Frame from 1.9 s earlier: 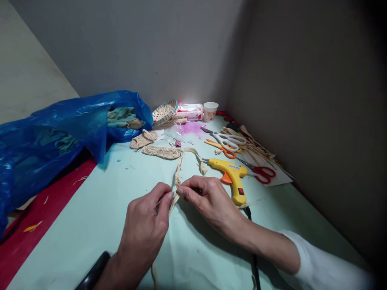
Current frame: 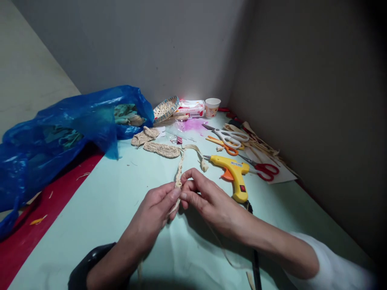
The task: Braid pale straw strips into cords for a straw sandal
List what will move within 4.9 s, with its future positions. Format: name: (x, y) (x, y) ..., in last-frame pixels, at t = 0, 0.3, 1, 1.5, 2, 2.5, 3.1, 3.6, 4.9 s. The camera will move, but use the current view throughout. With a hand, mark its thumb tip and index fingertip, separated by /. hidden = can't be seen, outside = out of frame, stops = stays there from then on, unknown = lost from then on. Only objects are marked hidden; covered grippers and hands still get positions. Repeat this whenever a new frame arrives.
braided pale straw cord: (178, 180) (178, 181) (176, 180) (175, 180) (173, 185) (159, 202) (161, 185) (165, 186) (171, 181)
woven straw sandal sole: (162, 150) (162, 150) (162, 150) (162, 150) (156, 147) (155, 149) (160, 137) (166, 138) (166, 138)
left hand: (184, 186)/(184, 204) (185, 186)/(186, 203) (181, 187)/(174, 201) (182, 188)/(174, 196) (177, 190)/(173, 200) (161, 205)/(155, 220) (167, 192)/(163, 201) (168, 194)/(168, 186) (171, 212)/(175, 216)
right hand: (181, 190)/(180, 190) (184, 192)/(183, 189) (186, 196)/(188, 204) (175, 229)/(172, 231) (170, 155)/(175, 149) (159, 155)/(167, 141) (155, 138)/(164, 131) (177, 191)/(173, 198) (173, 192)/(172, 203)

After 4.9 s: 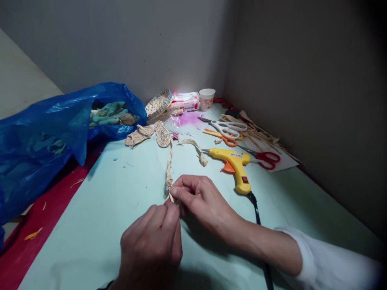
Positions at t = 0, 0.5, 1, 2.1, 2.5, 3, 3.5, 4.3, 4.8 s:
braided pale straw cord: (169, 180) (171, 178) (167, 184) (164, 179) (174, 178) (169, 182) (169, 180) (174, 169) (181, 159)
left hand: (172, 212)/(177, 216) (165, 194)/(168, 196) (176, 193)/(177, 198) (175, 197)/(167, 187) (178, 198)/(175, 201) (172, 196)/(167, 190) (163, 197)/(169, 198) (173, 188)/(178, 189) unknown
right hand: (173, 191)/(173, 203) (174, 190)/(180, 203) (176, 194)/(171, 192) (166, 187)/(172, 200) (172, 185)/(176, 195) (171, 201)/(171, 208) (173, 190)/(167, 199) (174, 177)/(172, 186) (178, 164)/(179, 174)

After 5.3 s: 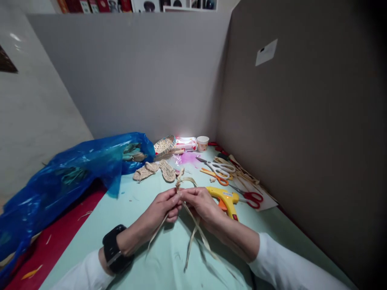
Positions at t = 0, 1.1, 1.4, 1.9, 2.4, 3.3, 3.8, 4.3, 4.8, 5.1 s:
braided pale straw cord: (178, 187) (171, 191) (171, 193) (172, 191) (175, 189) (175, 194) (171, 197) (170, 201) (171, 209) (169, 211)
left hand: (185, 195)/(187, 198) (176, 194)/(172, 202) (175, 194)/(170, 200) (179, 192)/(173, 191) (177, 192)/(175, 189) (177, 182)/(174, 192) (175, 182)/(172, 185) (174, 181)/(172, 184) (173, 187)/(172, 188) (172, 188)/(171, 191)
right hand: (178, 195)/(179, 205) (177, 206)/(177, 213) (172, 215)/(172, 221) (171, 196)/(174, 204) (179, 189)/(177, 199) (174, 199)/(177, 212) (173, 202)/(176, 216) (174, 214)/(178, 227) (171, 227)/(175, 238) (171, 228)/(175, 239)

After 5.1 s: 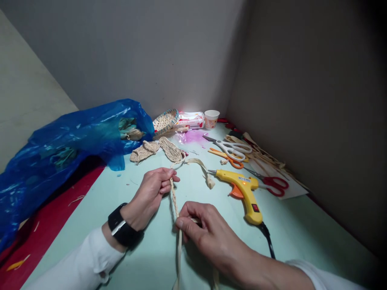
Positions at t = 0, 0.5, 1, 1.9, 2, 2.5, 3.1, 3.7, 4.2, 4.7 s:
braided pale straw cord: (174, 200) (171, 205) (173, 202) (182, 188) (184, 189) (181, 190) (174, 187) (174, 186) (179, 186) (182, 181)
left hand: (176, 172)/(175, 175) (181, 172)/(183, 177) (178, 172)/(174, 179) (185, 196)/(190, 215) (190, 204)/(190, 217) (190, 201)/(186, 209) (181, 191)/(173, 202) (181, 191)/(175, 198) (182, 191)/(180, 208) (177, 196)/(180, 199)
right hand: (176, 221)/(181, 234) (176, 229)/(179, 243) (179, 220)/(182, 232) (185, 193)/(191, 208) (185, 195)/(190, 209) (183, 195)/(183, 200) (191, 196)/(190, 203) (180, 215)/(176, 215) (179, 199)/(182, 209) (182, 188)/(179, 200)

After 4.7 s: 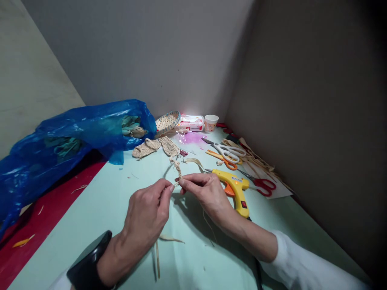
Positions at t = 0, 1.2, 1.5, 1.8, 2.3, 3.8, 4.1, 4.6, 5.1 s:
braided pale straw cord: (180, 175) (169, 178) (171, 186) (170, 186) (168, 188) (176, 179) (172, 178) (178, 179) (182, 178)
left hand: (174, 188)/(177, 192) (179, 179)/(177, 192) (173, 175)/(176, 185) (172, 175)/(165, 191) (172, 176)/(164, 194) (185, 184)/(182, 188) (180, 177)/(181, 176) (173, 185)/(171, 195) (178, 209)/(186, 209)
right hand: (179, 181)/(176, 192) (175, 189)/(172, 185) (174, 189)/(177, 199) (176, 194)/(173, 199) (175, 214)/(168, 207) (173, 201)/(174, 200) (171, 191)/(171, 197) (177, 186)/(181, 194) (179, 185)/(181, 190)

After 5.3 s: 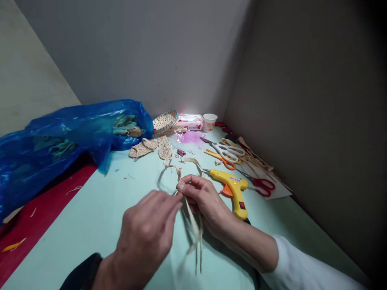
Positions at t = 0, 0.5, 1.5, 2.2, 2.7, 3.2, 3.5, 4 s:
braided pale straw cord: (179, 177) (166, 185) (162, 189) (166, 181) (169, 185) (173, 182) (179, 176) (177, 177)
left hand: (176, 204)/(183, 202) (174, 183)/(171, 197) (167, 177)/(168, 191) (173, 181)/(173, 196) (174, 182)/(173, 195) (173, 182)/(177, 197) (171, 190)/(168, 202) (169, 187)/(169, 194)
right hand: (179, 185)/(181, 189) (170, 197)/(167, 201) (168, 214)/(165, 218) (162, 202)/(167, 197) (170, 205)/(170, 198) (173, 188)/(175, 195) (178, 183)/(181, 187) (179, 186)/(181, 189)

